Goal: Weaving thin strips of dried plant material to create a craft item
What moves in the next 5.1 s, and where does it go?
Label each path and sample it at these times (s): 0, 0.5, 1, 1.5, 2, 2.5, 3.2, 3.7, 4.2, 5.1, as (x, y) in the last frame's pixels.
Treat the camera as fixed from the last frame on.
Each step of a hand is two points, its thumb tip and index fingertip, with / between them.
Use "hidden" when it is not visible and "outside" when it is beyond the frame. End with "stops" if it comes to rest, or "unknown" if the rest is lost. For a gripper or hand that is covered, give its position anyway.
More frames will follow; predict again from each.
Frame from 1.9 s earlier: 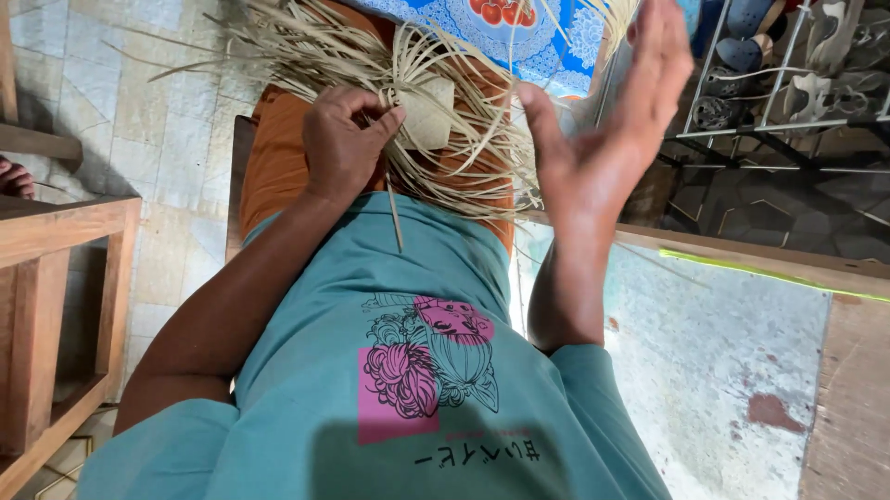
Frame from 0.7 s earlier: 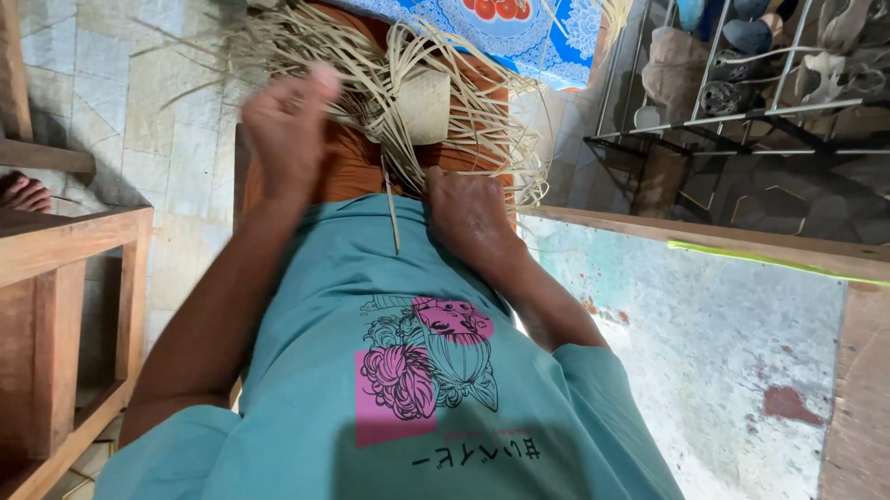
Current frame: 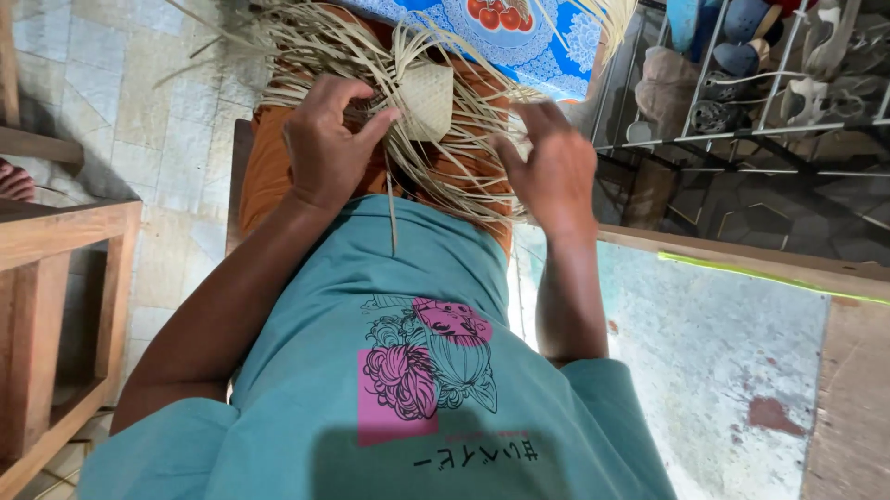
partly woven straw basket with loose strips: (419, 99) (408, 103) (407, 114) (419, 130) (414, 130) (411, 131) (389, 122) (395, 138) (386, 139) (395, 126)
left hand: (394, 103)/(371, 96) (377, 74)/(370, 81) (260, 169)/(250, 160) (395, 129)/(388, 123) (377, 127)/(373, 135) (380, 129)/(376, 135) (369, 131)/(367, 138) (375, 135)/(371, 137) (367, 133)/(348, 149) (369, 134)/(374, 132)
right hand: (488, 139)/(503, 109) (410, 143)/(428, 62) (405, 155)/(437, 85) (414, 158)/(451, 111) (404, 158)/(444, 112) (405, 162)/(441, 111) (377, 118)/(377, 125) (338, 83)/(378, 103) (345, 110)/(341, 115) (390, 165)/(400, 170)

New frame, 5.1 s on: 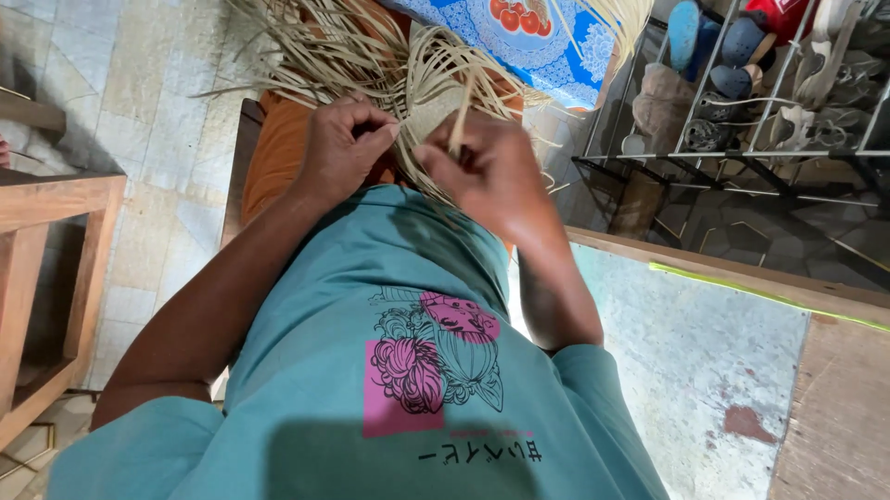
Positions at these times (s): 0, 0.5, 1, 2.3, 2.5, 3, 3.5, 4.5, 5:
partly woven straw basket with loose strips: (424, 118) (442, 107) (440, 100) (434, 116) (438, 114) (432, 123) (431, 123) (439, 115) (438, 113)
left hand: (392, 124)/(397, 123) (400, 124)/(400, 124) (395, 112)/(364, 139) (404, 120)/(406, 125) (406, 124)/(408, 130) (415, 129)/(407, 142) (413, 126)/(406, 143) (419, 111)/(412, 123) (408, 80)/(411, 83)
right hand: (422, 156)/(431, 162) (418, 152)/(434, 161) (398, 81)/(415, 108) (436, 156)/(448, 151) (423, 154)/(430, 156) (412, 89)/(412, 97) (415, 119)/(424, 114) (476, 120)/(608, 58) (437, 180)/(438, 193)

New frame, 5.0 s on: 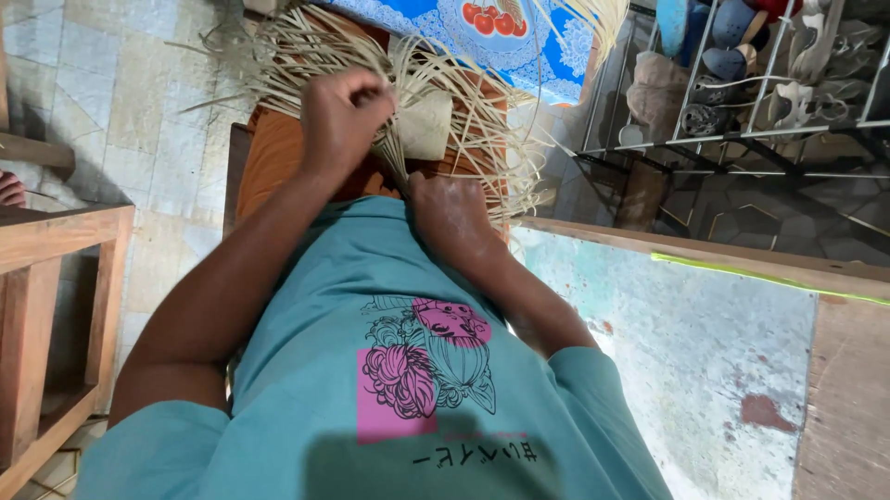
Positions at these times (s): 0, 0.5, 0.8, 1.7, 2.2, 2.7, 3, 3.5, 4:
partly woven straw basket with loose strips: (417, 119) (418, 119) (419, 121) (413, 122) (416, 119) (424, 115) (422, 115) (421, 98) (424, 106)
left hand: (384, 91)/(387, 93) (242, 4)/(254, 18) (389, 125)/(373, 130) (402, 121)/(374, 126) (403, 112)/(360, 98) (406, 99)/(383, 109) (406, 93)/(393, 108) (400, 91)/(393, 117) (398, 90)/(395, 122)
right hand: (423, 186)/(426, 198) (428, 192)/(429, 199) (424, 187)/(429, 197) (404, 112)/(397, 106) (404, 102)/(417, 95) (397, 78)/(409, 102) (405, 63)/(416, 90) (346, 103)/(347, 111) (239, 227)/(234, 248)

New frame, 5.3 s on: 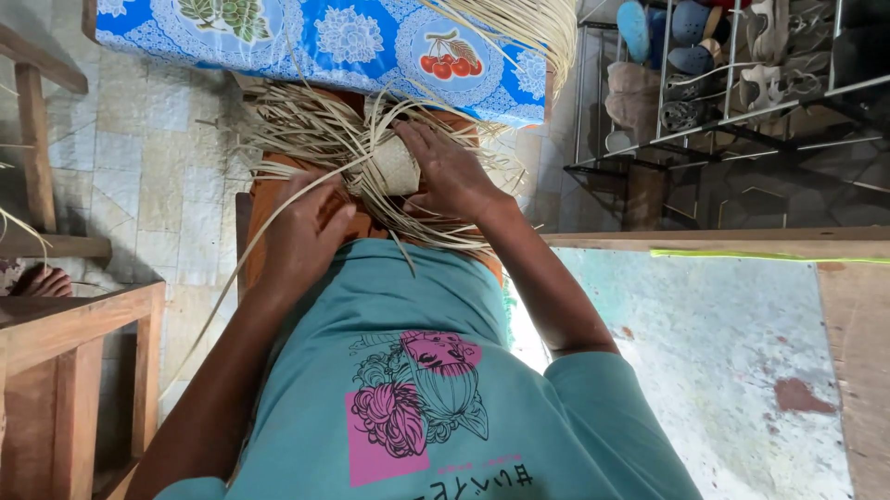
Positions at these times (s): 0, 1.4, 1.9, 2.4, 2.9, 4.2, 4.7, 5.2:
partly woven straw basket with loose strips: (388, 164) (390, 180) (391, 185) (391, 183) (390, 187) (388, 190) (393, 187) (386, 171)
left hand: (353, 209)/(345, 191) (361, 175)/(359, 182) (362, 184)/(362, 185) (364, 176)/(361, 180) (366, 183)/(365, 186) (358, 194)/(362, 198) (370, 199)/(370, 203) (361, 169)/(360, 175)
right hand: (407, 214)/(397, 125) (390, 216)/(413, 156) (393, 217)/(412, 158) (389, 216)/(413, 158) (390, 218)/(413, 160) (399, 174)/(406, 170) (406, 193)/(403, 145) (416, 162)/(420, 157)

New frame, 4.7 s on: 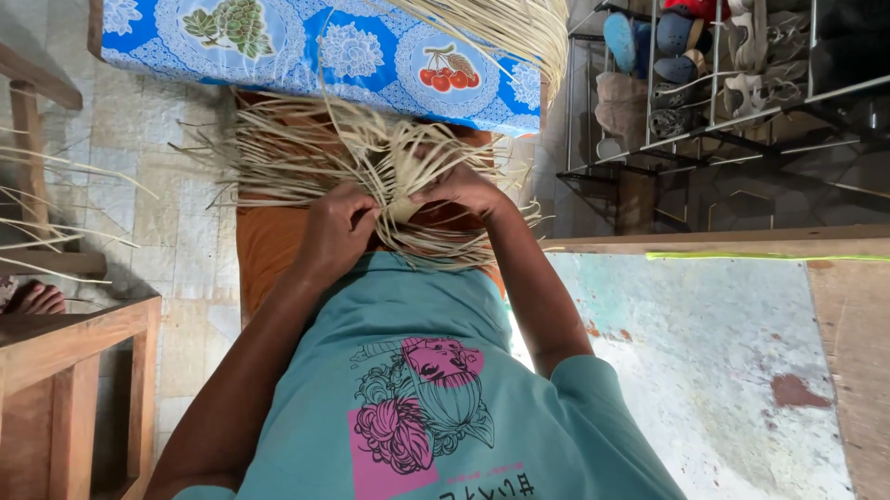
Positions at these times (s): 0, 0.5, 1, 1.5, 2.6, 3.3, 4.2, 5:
partly woven straw basket with loose strips: (398, 194) (391, 179) (378, 183) (371, 180) (389, 165) (374, 173) (386, 167) (393, 167)
left hand: (376, 207)/(376, 210) (366, 178)/(364, 184) (367, 176)/(369, 177) (361, 179)/(360, 186) (367, 181)/(368, 187) (365, 179)/(365, 189) (372, 179)/(368, 183) (373, 179)/(366, 180)
right hand: (411, 200)/(406, 153) (420, 170)/(423, 165) (364, 167)/(367, 172) (343, 173)/(345, 171) (387, 206)/(391, 213) (347, 155)/(361, 175) (379, 192)/(389, 190) (398, 200)/(412, 201)

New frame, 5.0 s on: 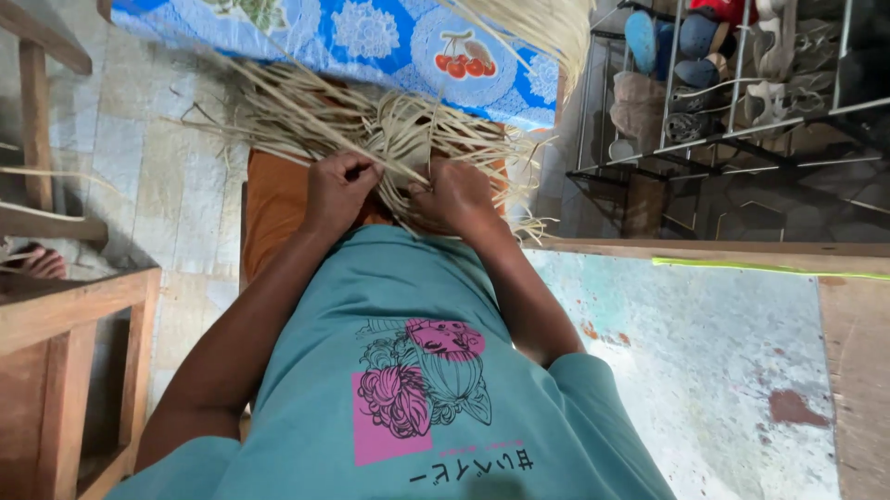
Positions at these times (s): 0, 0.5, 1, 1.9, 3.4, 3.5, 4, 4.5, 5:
left hand: (381, 164)/(374, 165) (382, 163)/(374, 167) (379, 167)/(373, 178) (381, 169)/(359, 187) (385, 158)/(373, 168) (386, 156)/(361, 161) (322, 67)/(318, 72) (351, 146)/(350, 159) (376, 151)/(361, 152)
right hand: (406, 187)/(420, 189) (396, 186)/(400, 192) (383, 153)/(394, 164) (361, 133)/(385, 140) (390, 207)/(415, 206) (391, 204)/(407, 211) (390, 212)/(402, 219) (384, 204)/(395, 210) (378, 193)/(394, 194)

